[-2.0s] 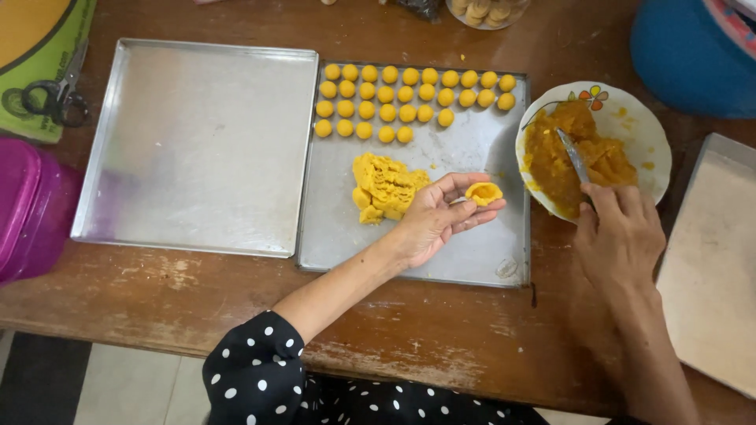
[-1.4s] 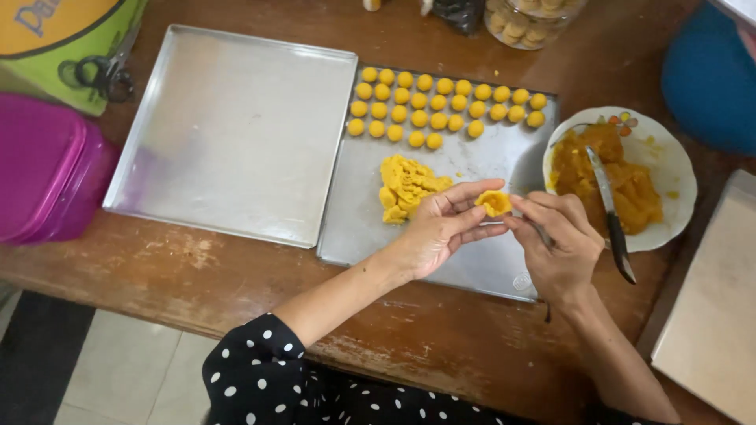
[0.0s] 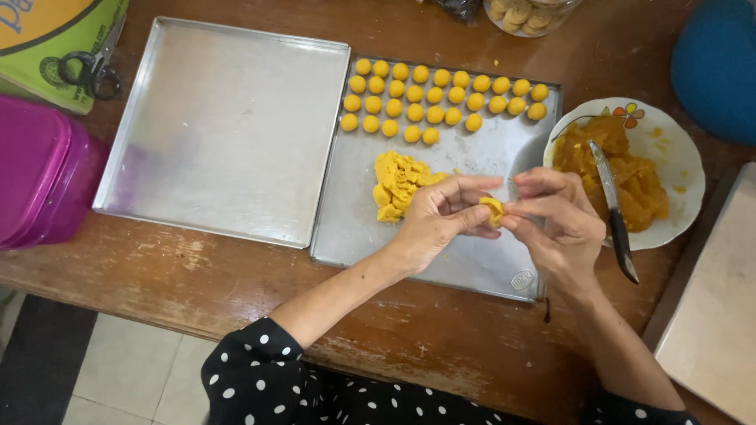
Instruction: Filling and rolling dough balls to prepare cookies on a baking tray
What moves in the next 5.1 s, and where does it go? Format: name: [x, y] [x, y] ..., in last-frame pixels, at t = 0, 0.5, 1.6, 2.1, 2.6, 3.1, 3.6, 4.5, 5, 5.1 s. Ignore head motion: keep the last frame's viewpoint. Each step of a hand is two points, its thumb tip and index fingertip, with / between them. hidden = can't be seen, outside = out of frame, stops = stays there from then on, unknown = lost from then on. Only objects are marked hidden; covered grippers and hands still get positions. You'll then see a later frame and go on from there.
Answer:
filled yellow dough ball: [493, 210] [492, 210] [458, 201] [464, 212] [467, 210] [462, 208] [469, 219] [474, 225] [460, 201] [457, 201]
left hand: [493, 208]/[499, 183] [494, 217]/[502, 193] [460, 208]/[468, 187] [473, 221]/[479, 191] [469, 218]/[478, 194] [467, 217]/[473, 187] [477, 229]/[483, 198] [476, 228]/[492, 205] [451, 198]/[471, 188] [453, 202]/[470, 184]
right hand: [497, 218]/[511, 195] [494, 224]/[498, 204] [476, 222]/[479, 211] [482, 215]/[473, 212] [497, 213]/[503, 190] [489, 208]/[488, 186] [476, 225]/[481, 211] [474, 232]/[481, 213] [498, 201]/[496, 189] [491, 205]/[482, 191]

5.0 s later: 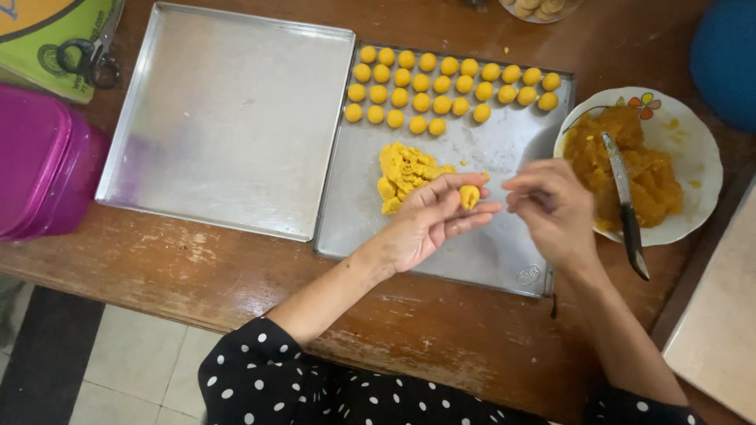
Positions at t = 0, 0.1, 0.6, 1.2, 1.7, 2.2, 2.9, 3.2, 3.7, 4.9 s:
filled yellow dough ball: [469, 196] [466, 196] [465, 200] [465, 206] [472, 203] [478, 219] [479, 224] [479, 226] [481, 222] hidden
left hand: [460, 193]/[481, 182] [462, 196]/[479, 178] [464, 203]/[475, 175] [470, 208]/[481, 195] [469, 208]/[487, 184] [481, 227]/[487, 199] [478, 224]/[486, 199] [479, 223]/[488, 203] [479, 221]/[497, 197] [404, 156]/[476, 152]
right hand: [508, 195]/[507, 183] [501, 199]/[492, 185] [483, 213]/[474, 208] [486, 206]/[475, 202] [498, 203]/[496, 180] [486, 230]/[489, 212] [477, 234]/[475, 218] [480, 234]/[481, 216] [483, 233]/[481, 209] [414, 295]/[397, 225]

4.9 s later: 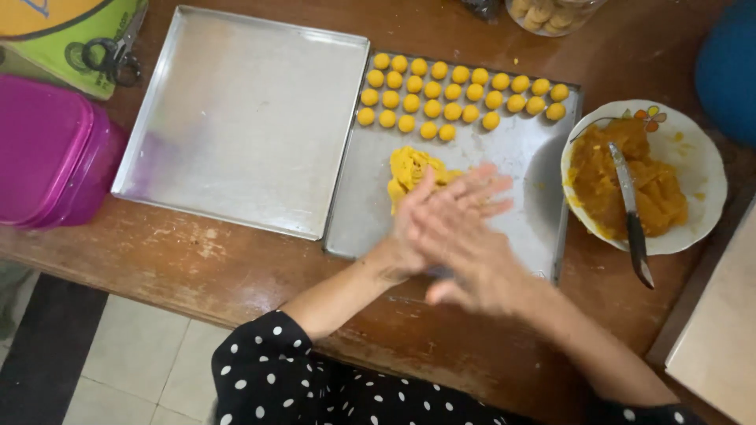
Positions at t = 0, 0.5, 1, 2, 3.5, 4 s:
filled yellow dough ball: hidden [413, 225] [415, 227] [419, 230] [477, 205] [436, 202]
left hand: [416, 158]/[486, 157] [402, 150]/[473, 144] [395, 147]/[470, 141] [402, 152]/[470, 146] [473, 203]/[496, 182] [405, 155]/[465, 139]
right hand: [423, 294]/[408, 225] [415, 313]/[400, 237] [421, 310]/[404, 243] [433, 304]/[415, 239] [461, 225]/[475, 184] [433, 278]/[420, 226]

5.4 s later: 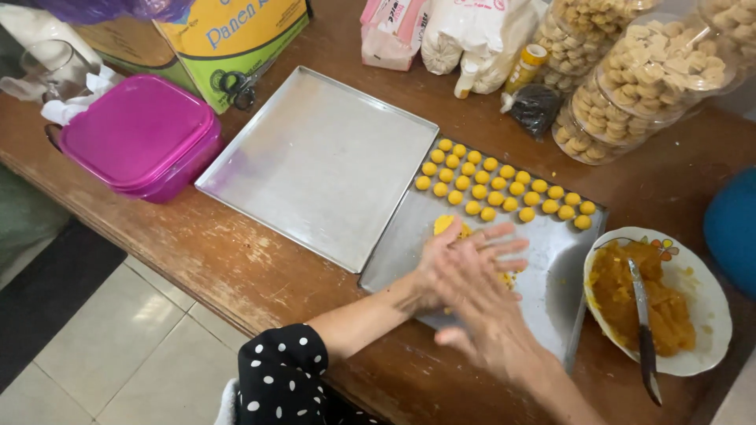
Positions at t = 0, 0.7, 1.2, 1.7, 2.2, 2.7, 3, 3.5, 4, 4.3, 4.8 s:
filled yellow dough ball: hidden [452, 271] [457, 274] [482, 272] [508, 270] [452, 279] [459, 280] [496, 267] [517, 224] [506, 218] [505, 219]
left hand: [455, 208]/[512, 222] [452, 203]/[507, 213] [449, 208]/[501, 212] [463, 225]/[508, 233] [489, 242]/[522, 259] [447, 213]/[499, 216] [453, 217]/[501, 222] [495, 251]/[516, 255] [484, 272]/[508, 271] [481, 274]/[506, 273] [475, 260]/[498, 258]
right hand: [443, 328]/[437, 269] [455, 327]/[448, 279] [468, 334]/[454, 274] [480, 283]/[481, 254] [488, 277]/[508, 254] [471, 342]/[452, 287] [494, 318]/[463, 277] [481, 275]/[498, 250] [509, 235]/[521, 212] [503, 228]/[509, 209] [509, 232]/[509, 207]

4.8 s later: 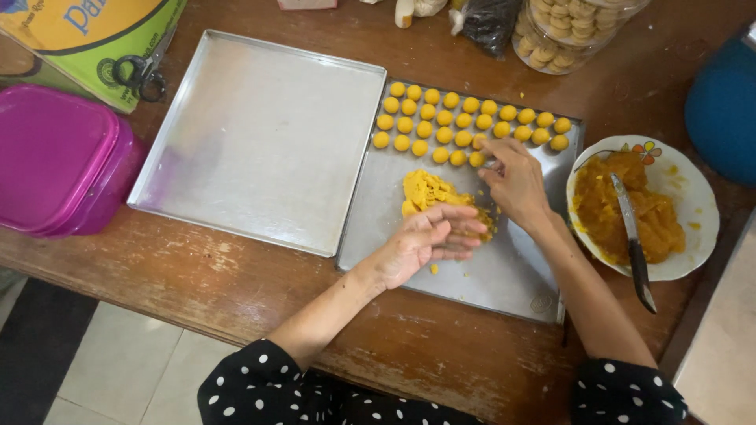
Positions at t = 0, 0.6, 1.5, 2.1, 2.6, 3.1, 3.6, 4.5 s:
small piece of yellow dough: hidden [479, 219] [488, 213] [495, 223] [495, 216] [496, 218] [495, 229] [498, 225]
left hand: [450, 221]/[476, 210] [441, 210]/[458, 197] [480, 226]/[488, 195] [492, 222]/[505, 202] [492, 218]/[506, 195] [490, 222]/[504, 199] [488, 220]/[503, 200] [502, 231]/[500, 193]
right hand: [485, 172]/[480, 145] [488, 224]/[483, 218] [490, 219]/[494, 203] [489, 227]/[496, 215] [496, 219]/[500, 211] [501, 216]/[501, 209] [501, 219]/[496, 218] [506, 219]/[496, 215]

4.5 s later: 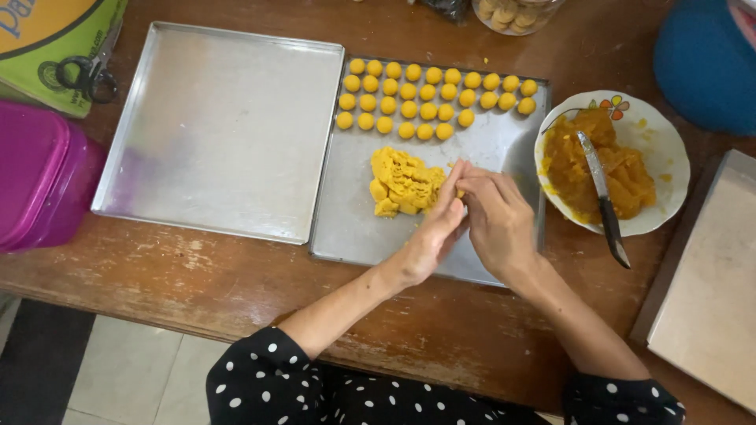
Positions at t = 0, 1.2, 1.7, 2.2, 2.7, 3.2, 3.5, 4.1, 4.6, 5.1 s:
black-handled knife: [604, 198] [606, 196] [643, 196] [611, 195] [612, 202] [587, 216] [572, 212] [597, 198] [597, 191] [597, 191]
small piece of yellow dough: [461, 194] [491, 194] [513, 191] [514, 187] [518, 184] [505, 182] [492, 180] [481, 166] [492, 180] [477, 183]
left hand: [459, 199]/[462, 161] [489, 192]/[501, 181] [498, 197]/[519, 178] [502, 194]/[517, 177] [506, 194]/[519, 174] [493, 192]/[507, 172] [480, 187]/[495, 171] [471, 180]/[482, 157] [479, 189]/[490, 162] [475, 187]/[481, 163]
right hand: [469, 187]/[458, 184] [586, 220]/[609, 184] [662, 226]/[646, 179] [617, 212]/[607, 186] [620, 217]/[605, 199] [603, 232]/[589, 211] [591, 224]/[575, 207] [612, 214]/[596, 200] [530, 203]/[543, 168] [474, 190]/[486, 173]

